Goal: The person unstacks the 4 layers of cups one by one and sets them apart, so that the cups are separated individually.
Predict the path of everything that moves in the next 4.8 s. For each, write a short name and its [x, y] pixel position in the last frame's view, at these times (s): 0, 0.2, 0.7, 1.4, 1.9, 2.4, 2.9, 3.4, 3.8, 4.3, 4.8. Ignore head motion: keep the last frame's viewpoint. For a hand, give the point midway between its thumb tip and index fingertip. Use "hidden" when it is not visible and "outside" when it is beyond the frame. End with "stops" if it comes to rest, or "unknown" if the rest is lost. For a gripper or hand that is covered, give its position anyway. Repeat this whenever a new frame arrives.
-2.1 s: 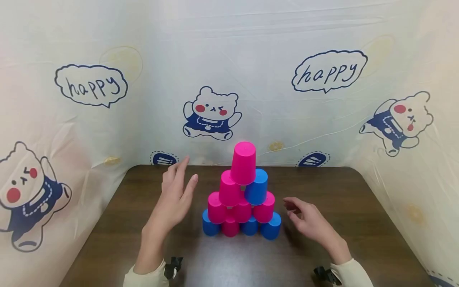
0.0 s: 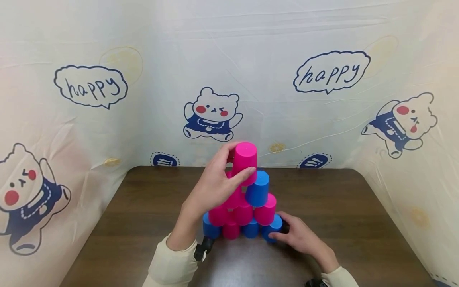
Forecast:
pink plastic cup: [245, 163] [244, 163] [225, 157] [175, 160] [156, 172] [147, 182] [142, 187] [140, 193] [140, 195] [140, 199] [140, 200]
left hand: [242, 158] [240, 157] [218, 151] [167, 154] [146, 166] [136, 176] [132, 182] [128, 189] [128, 192] [127, 196] [128, 197]

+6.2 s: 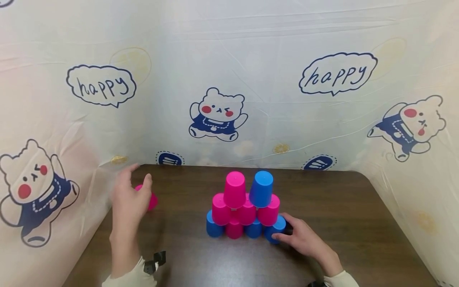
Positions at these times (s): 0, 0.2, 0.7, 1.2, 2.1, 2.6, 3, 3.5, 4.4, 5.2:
pink plastic cup: [235, 190] [235, 190] [235, 190] [235, 190] [235, 189] [235, 189] [233, 188] [222, 181] [196, 173] [180, 180]
left hand: [137, 169] [155, 169] [197, 175] [222, 182] [232, 185] [232, 187] [230, 185] [218, 176] [188, 168] [172, 174]

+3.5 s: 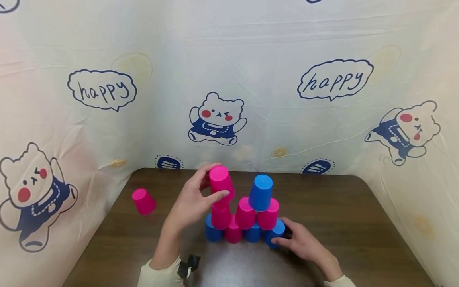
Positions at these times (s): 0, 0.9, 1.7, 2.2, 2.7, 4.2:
pink plastic cup: [222, 184] [196, 177] [179, 184] [172, 187] [170, 189] [168, 193]
left hand: [218, 180] [188, 171] [172, 177] [165, 181] [162, 184] [160, 189]

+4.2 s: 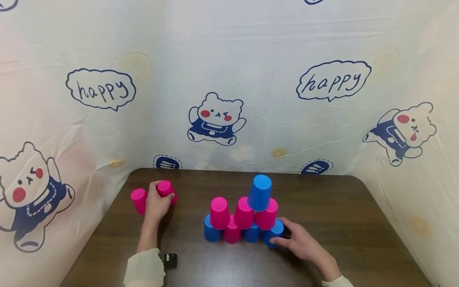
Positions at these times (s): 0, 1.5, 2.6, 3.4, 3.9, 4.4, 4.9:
left hand: [159, 189] [157, 173] [194, 170] [222, 177] [245, 184] [256, 185] [258, 186]

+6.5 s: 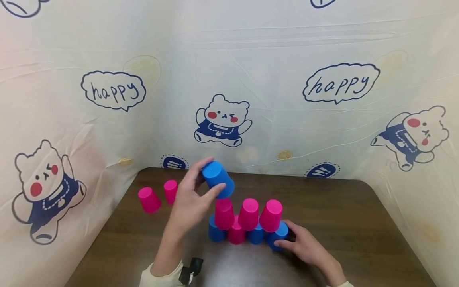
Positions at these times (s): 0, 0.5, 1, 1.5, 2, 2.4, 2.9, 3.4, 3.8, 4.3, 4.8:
blue plastic cup: [218, 179] [190, 183] [178, 190] [187, 192] [191, 193] [192, 193] stops
left hand: [212, 172] [181, 176] [169, 184] [178, 186] [183, 188] [185, 189] [186, 189] [187, 186] [187, 182] [192, 178] [212, 196]

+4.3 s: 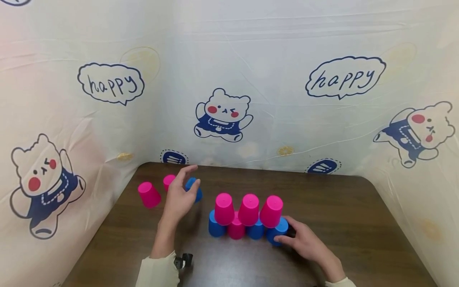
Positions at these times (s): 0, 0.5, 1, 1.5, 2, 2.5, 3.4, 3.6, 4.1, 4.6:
pink plastic cup: [224, 209] [224, 209] [224, 209] [225, 209] [225, 209] [224, 208] [204, 202] [195, 200] [175, 200] [162, 204]
left hand: [192, 174] [212, 193] [221, 204] [221, 203] [220, 205] [219, 204] [199, 196] [187, 194] [166, 194] [154, 197]

